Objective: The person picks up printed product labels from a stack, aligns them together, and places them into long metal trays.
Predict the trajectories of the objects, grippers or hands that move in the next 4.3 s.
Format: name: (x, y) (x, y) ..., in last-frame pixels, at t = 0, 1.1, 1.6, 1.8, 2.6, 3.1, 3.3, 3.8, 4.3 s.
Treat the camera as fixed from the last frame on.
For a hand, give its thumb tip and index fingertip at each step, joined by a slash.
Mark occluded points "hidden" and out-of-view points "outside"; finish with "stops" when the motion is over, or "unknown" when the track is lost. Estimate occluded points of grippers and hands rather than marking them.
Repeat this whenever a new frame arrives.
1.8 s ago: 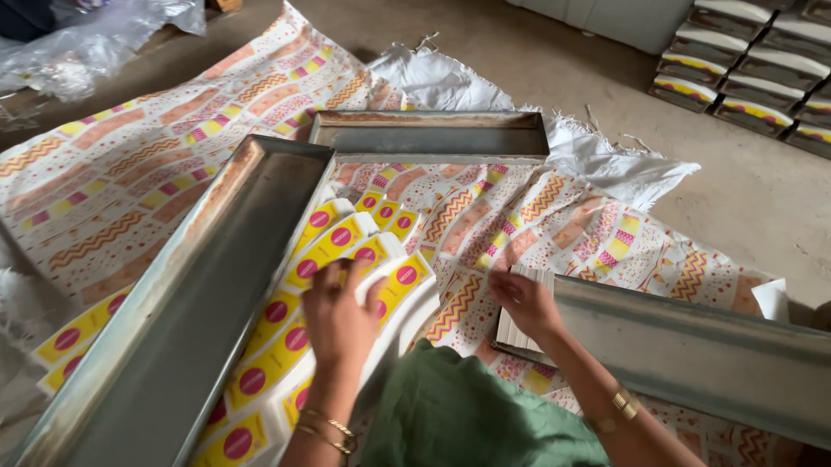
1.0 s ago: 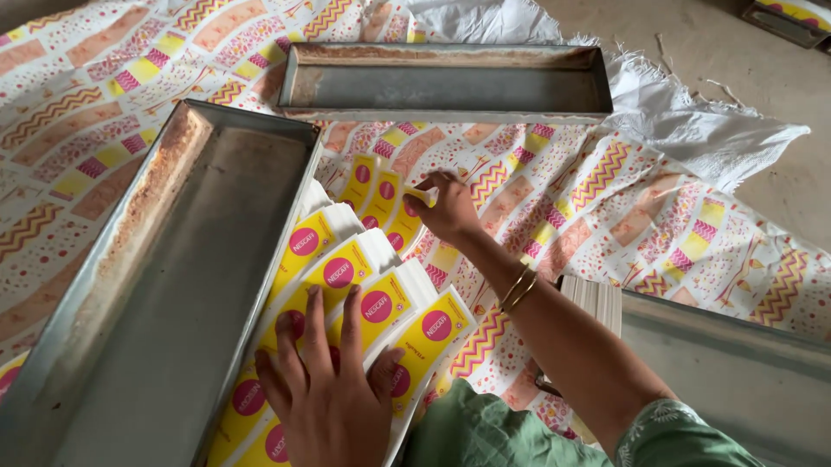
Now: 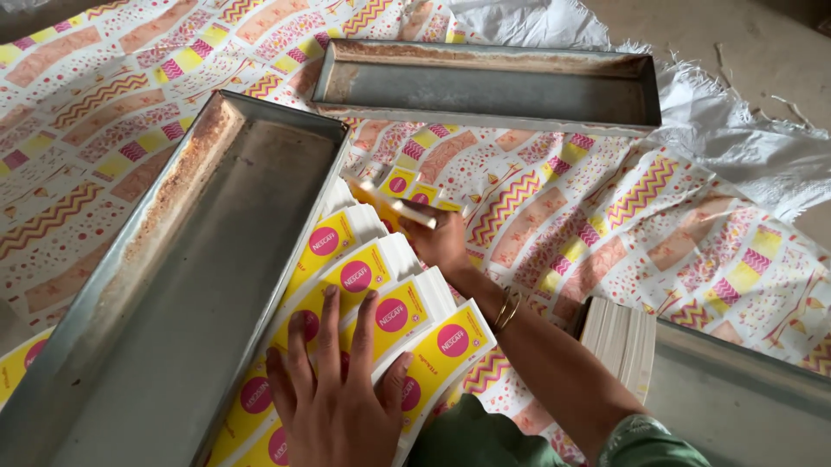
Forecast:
bunch of yellow Nescafe labels: (393, 204) (392, 202) (400, 204) (399, 202) (522, 148) hidden hidden hidden outside
left hand: (406, 353)/(366, 296) (395, 347)/(355, 291) (399, 349)/(357, 291) (401, 345)/(361, 286) (396, 340)/(358, 283) outside outside outside outside
right hand: (405, 217)/(406, 207) (371, 158)/(404, 171) (384, 163)/(395, 177) (381, 163)/(395, 177) (551, 86)/(571, 103) outside outside outside unknown

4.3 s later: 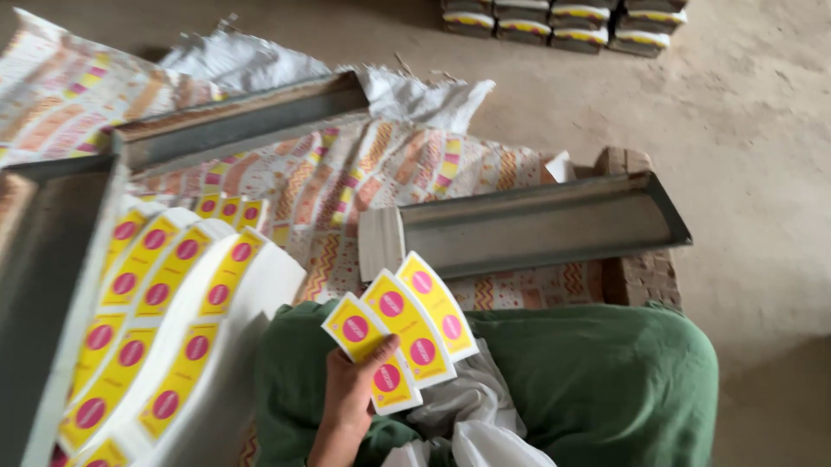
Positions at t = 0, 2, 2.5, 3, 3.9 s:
bunch of yellow Nescafe labels: (404, 330) (413, 332) (416, 341) (430, 335) (440, 343)
left hand: (395, 343)/(392, 330) (404, 344)/(406, 338) (408, 353)/(409, 347) (416, 349)/(414, 334) (428, 341)/(417, 318)

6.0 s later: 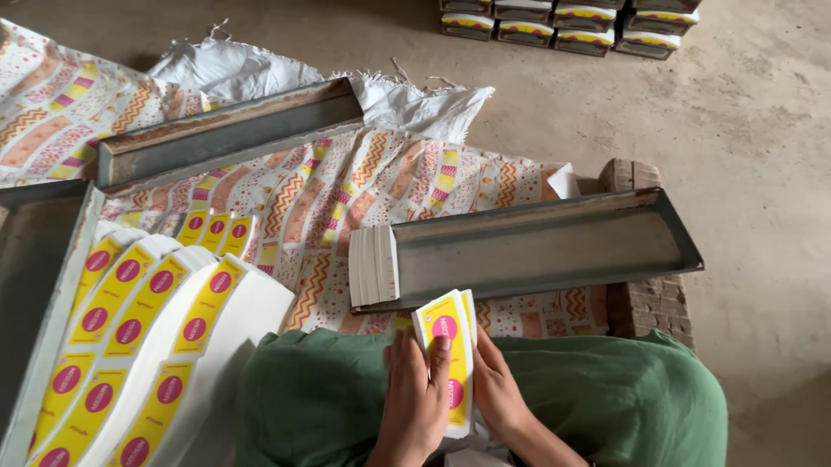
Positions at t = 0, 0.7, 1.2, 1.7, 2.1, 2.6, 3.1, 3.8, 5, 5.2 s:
bunch of yellow Nescafe labels: (448, 362) outside (295, 442) (294, 436) (309, 442) (293, 436) (270, 452) hidden (285, 455) (274, 460)
left hand: (446, 340)/(439, 329) outside outside/(247, 439) (237, 436)/(214, 397) (267, 406)/(261, 387) (260, 410)/(255, 387) outside/(205, 441) (251, 420)/(243, 383) (248, 430)/(240, 397) (277, 458)/(223, 413)
right hand: (470, 348)/(463, 319) outside/(291, 426) (326, 451)/(288, 418) (303, 460)/(274, 431) (357, 376)/(312, 367) outside/(258, 415) (298, 458)/(273, 420) (315, 444)/(289, 410) (294, 451)/(256, 407) (289, 463)/(266, 420)

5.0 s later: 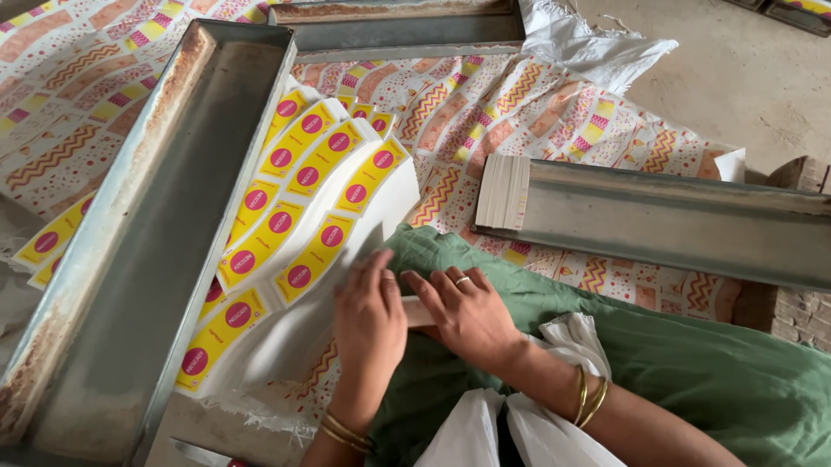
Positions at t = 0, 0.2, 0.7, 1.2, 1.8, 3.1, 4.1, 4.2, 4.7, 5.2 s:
bunch of yellow Nescafe labels: (421, 311) (421, 308) (401, 304) (420, 288) (571, 200) (527, 198) hidden hidden hidden hidden
left hand: (397, 281)/(391, 254) (431, 305)/(400, 252) (325, 308)/(363, 262) (405, 298)/(399, 271) (545, 180)/(528, 135) (520, 227)/(530, 180) (575, 110)/(561, 79) (563, 93)/(550, 67) (466, 68)/(461, 55) (447, 54)/(453, 50)
right hand: (426, 313)/(410, 264) (422, 320)/(413, 277) (413, 319)/(415, 282) (426, 311)/(435, 272) (567, 194)/(581, 203) (539, 185)/(532, 186) (509, 155)/(498, 150) (470, 147)/(458, 147) (385, 119)/(382, 122) (365, 82)/(384, 91)

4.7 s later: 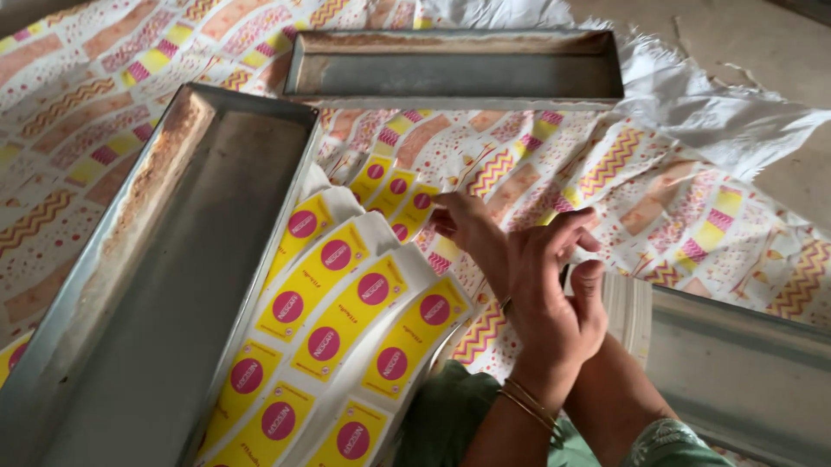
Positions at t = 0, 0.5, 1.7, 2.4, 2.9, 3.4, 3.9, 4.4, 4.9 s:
bunch of yellow Nescafe labels: (393, 201) (400, 183) (361, 164) (402, 168) (403, 173) (400, 167) (552, 109) outside outside
left hand: (603, 253)/(589, 215) (566, 220)/(573, 203) (510, 205)/(537, 205) (527, 220)/(538, 206) (531, 225)/(534, 204) (533, 219)/(526, 195) (558, 218)/(550, 197) (759, 457)/(743, 378) outside
right hand: (424, 199)/(419, 197) (399, 147)/(424, 152) (369, 172)/(384, 167) (387, 149)/(400, 158) (385, 152)/(396, 160) (384, 149)/(389, 155) (563, 104)/(564, 106) (830, 430)/outside outside

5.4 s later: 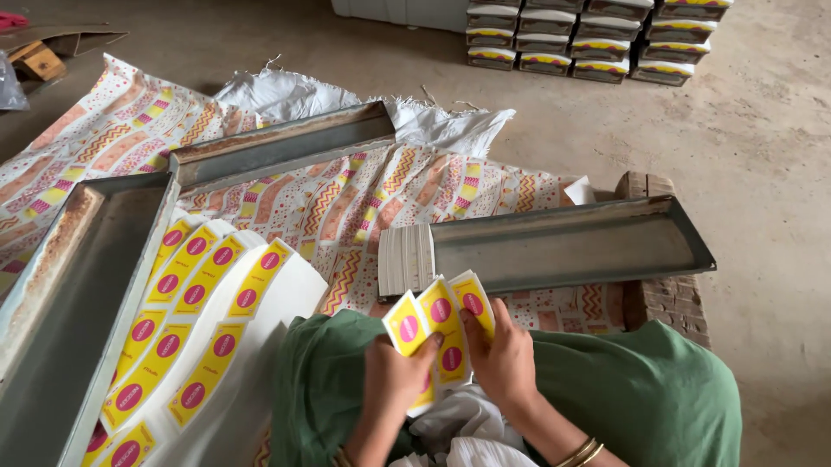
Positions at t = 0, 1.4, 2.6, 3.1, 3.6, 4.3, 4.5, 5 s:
bunch of yellow Nescafe labels: (441, 335) (472, 305) (453, 321) (450, 318) (436, 331) (306, 381) (297, 387) (306, 380)
left hand: (441, 341)/(433, 335) (446, 301)/(432, 304) (415, 295)/(410, 304) (429, 300)/(431, 308) (420, 316)/(397, 285) (234, 427)/(230, 387) (226, 426)/(246, 383) (244, 407)/(254, 380)
right hand: (462, 316)/(475, 319) (477, 301)/(486, 303) (487, 305)/(474, 298) (481, 302)/(466, 294) (429, 334)/(431, 313) (335, 389)/(316, 357) (328, 394)/(305, 361) (337, 392)/(305, 360)

